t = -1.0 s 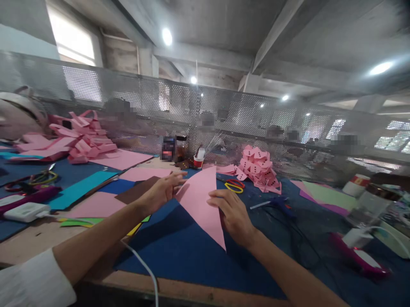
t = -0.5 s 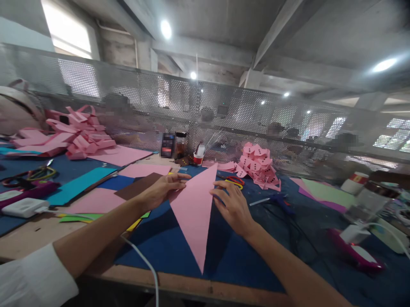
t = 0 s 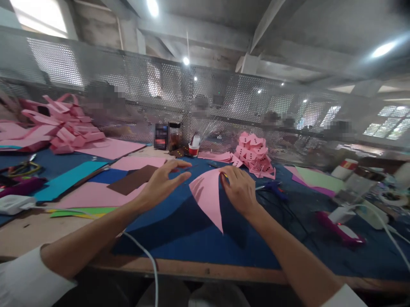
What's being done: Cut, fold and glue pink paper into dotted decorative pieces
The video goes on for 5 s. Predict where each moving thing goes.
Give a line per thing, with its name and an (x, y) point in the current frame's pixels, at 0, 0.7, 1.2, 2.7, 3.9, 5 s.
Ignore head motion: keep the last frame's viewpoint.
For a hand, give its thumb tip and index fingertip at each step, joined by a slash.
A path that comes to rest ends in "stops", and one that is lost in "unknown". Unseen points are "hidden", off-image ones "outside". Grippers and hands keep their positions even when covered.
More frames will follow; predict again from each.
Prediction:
pink paper triangle: (209, 194) (203, 189) (198, 208) (204, 199) stops
left hand: (191, 173)/(193, 166) (190, 194)/(194, 193) (177, 225)/(184, 225) (188, 203)/(191, 209) (188, 208)/(184, 210) (196, 213)/(197, 212)
right hand: (223, 175)/(220, 172) (217, 191)/(212, 188) (220, 222)/(219, 221) (225, 213)/(223, 214) (224, 211)/(224, 212) (210, 211)/(212, 212)

